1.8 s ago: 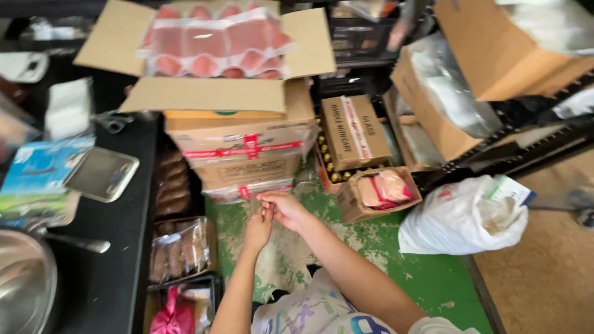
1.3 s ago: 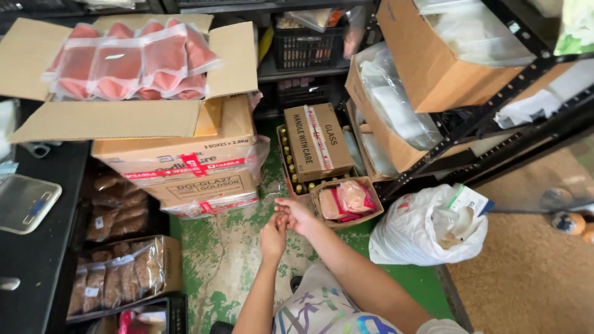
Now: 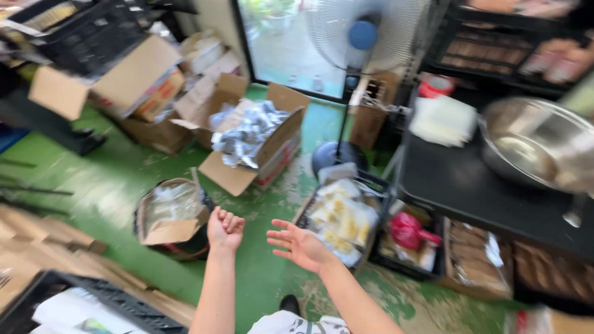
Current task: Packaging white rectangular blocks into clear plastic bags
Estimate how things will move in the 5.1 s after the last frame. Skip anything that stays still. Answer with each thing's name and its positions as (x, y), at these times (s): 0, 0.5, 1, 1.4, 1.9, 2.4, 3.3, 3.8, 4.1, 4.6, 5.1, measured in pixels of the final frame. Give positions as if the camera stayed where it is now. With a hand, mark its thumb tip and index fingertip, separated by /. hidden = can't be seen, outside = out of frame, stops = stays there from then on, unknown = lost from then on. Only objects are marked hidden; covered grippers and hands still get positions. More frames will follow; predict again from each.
stack of white plastic pouches in clear wrapper: outside outside outside outside outside outside outside outside outside outside (543, 85)
left hand: (222, 207)/(222, 219) (211, 202)/(213, 211) (240, 193)/(235, 207) (300, 194)/(291, 207) (459, 259)/(446, 271) (513, 273)/(502, 285) outside outside outside outside (563, 59)/(550, 62)
right hand: (284, 231)/(273, 226) (216, 206)/(209, 207) (243, 206)/(240, 205) (305, 210)/(303, 210) (453, 278)/(449, 277) (503, 294)/(497, 293) outside outside outside outside (582, 149)/(553, 139)

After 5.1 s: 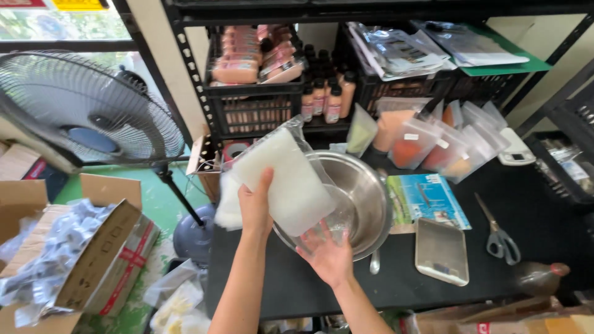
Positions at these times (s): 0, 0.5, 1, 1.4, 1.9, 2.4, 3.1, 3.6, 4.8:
stack of white plastic pouches in clear wrapper: (283, 181) (260, 230) (249, 248) (241, 259) (244, 254) (242, 252) outside outside (171, 317)
left hand: (269, 170)/(270, 165) (217, 192)/(230, 190) (199, 224)/(204, 213) (181, 236)/(190, 226) (229, 251)/(233, 239) (228, 251)/(224, 238) outside outside outside
right hand: (347, 228)/(323, 222) (300, 252)/(282, 245) (282, 260)/(284, 254) (278, 271)/(281, 263) (279, 270)/(276, 264) (271, 270)/(270, 260) (166, 329)/(158, 319) outside (200, 302)/(204, 279)

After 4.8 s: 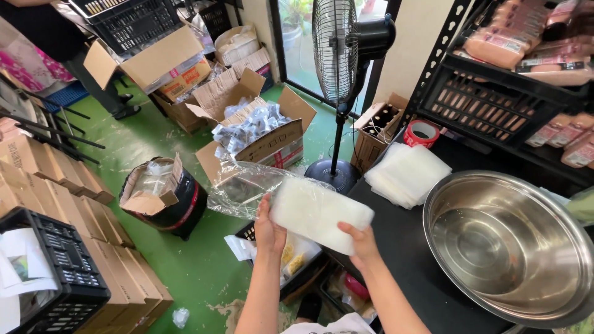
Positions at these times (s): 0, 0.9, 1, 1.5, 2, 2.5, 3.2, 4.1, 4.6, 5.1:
stack of white plastic pouches in clear wrapper: (316, 213) (358, 224) (367, 234) (375, 236) stops
clear plastic pouch: hidden hidden hidden hidden hidden (383, 242) (383, 234) (381, 220) (374, 227) (375, 225)
left hand: (263, 199)/(268, 194) (353, 234)/(351, 221) (354, 244)/(350, 229) (364, 264)/(373, 238) (379, 288)/(380, 267) (378, 270)/(379, 270) (377, 246)/(379, 247) (373, 209)/(368, 191) (356, 211)/(356, 201) (354, 206)/(354, 202)
right hand: (333, 221)/(342, 209) (377, 240)/(378, 239) (380, 248)/(381, 256) (373, 257)/(408, 272) (392, 274)/(413, 275) (382, 261)/(387, 269) (383, 248)/(379, 247) (383, 241)/(389, 233) (372, 242)/(386, 237) (377, 240)/(390, 236)

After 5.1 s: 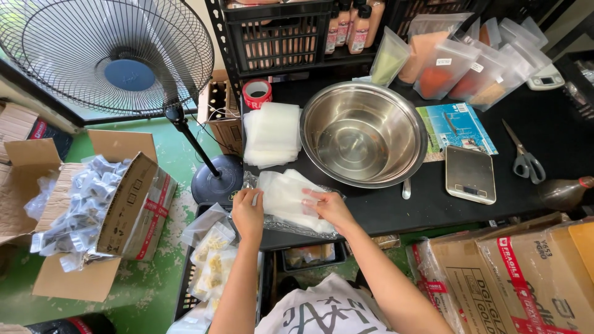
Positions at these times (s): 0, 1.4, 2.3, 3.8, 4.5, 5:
clear plastic pouch: (290, 194) (316, 185) (369, 176) (367, 153) stops
left hand: (261, 194)/(259, 191) (259, 181)/(263, 181) (333, 181)/(344, 163) (315, 219)/(316, 216) (307, 207)/(306, 207) (301, 198)/(298, 198)
right hand: (301, 205)/(306, 192) (336, 200)/(339, 188) (383, 188)/(385, 180) (316, 214)/(315, 219) (308, 205)/(303, 209) (305, 206)/(304, 207)

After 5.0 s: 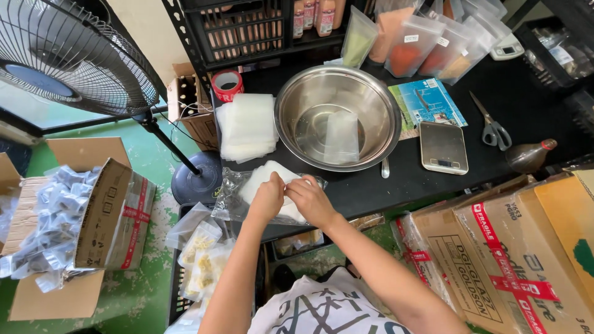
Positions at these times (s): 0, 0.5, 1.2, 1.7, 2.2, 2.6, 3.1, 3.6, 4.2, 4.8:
clear plastic pouch: (269, 182) (266, 174) (283, 176) (281, 177) (286, 173) (296, 171) (330, 144) (317, 139) stops
left hand: (283, 188)/(280, 188) (287, 181)/(284, 180) (264, 184)/(257, 175) (255, 179)/(248, 174) (254, 173)/(255, 175) (259, 173)/(262, 179) (266, 174)/(252, 164) (315, 221)/(299, 204) (299, 209)/(300, 206) (286, 200)/(286, 197)
right hand: (287, 195)/(287, 197) (287, 192)/(288, 194) (305, 182)/(302, 172) (300, 190)/(302, 178) (308, 186)/(309, 171) (320, 184)/(320, 170) (348, 163)/(349, 160) (329, 193)/(335, 200) (299, 202)/(296, 208) (297, 201)/(305, 191)

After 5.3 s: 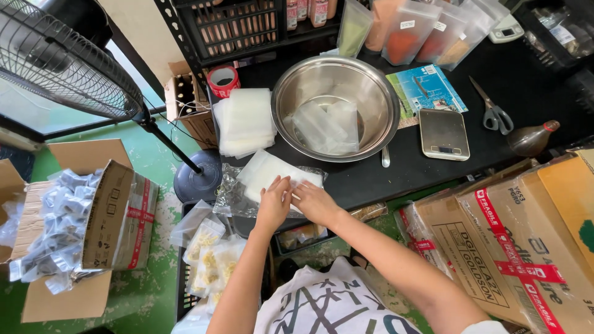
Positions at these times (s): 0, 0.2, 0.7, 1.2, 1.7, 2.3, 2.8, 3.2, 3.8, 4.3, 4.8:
clear plastic pouch: (273, 176) (279, 181) (282, 182) (281, 177) (286, 176) (334, 134) (327, 129) stops
clear plastic pouch: hidden hidden hidden hidden hidden hidden hidden (285, 186) (277, 177) (280, 174) (277, 186)
left hand: (292, 192)/(291, 195) (295, 194)/(291, 188) (264, 188)/(256, 182) (254, 176)/(252, 178) (252, 174)/(256, 180) (261, 181)/(256, 175) (311, 207)/(298, 194) (297, 198)/(298, 198) (282, 182)/(287, 185) (269, 170)/(271, 173) (260, 193)/(258, 181)
right hand: (296, 200)/(293, 201) (297, 194)/(295, 200) (311, 184)/(304, 184) (295, 184)/(296, 173) (310, 186)/(310, 170) (353, 158)/(362, 160) (317, 203)/(320, 200) (322, 201)/(322, 190) (289, 181)/(294, 183) (278, 190)/(285, 194) (302, 189)/(292, 192)

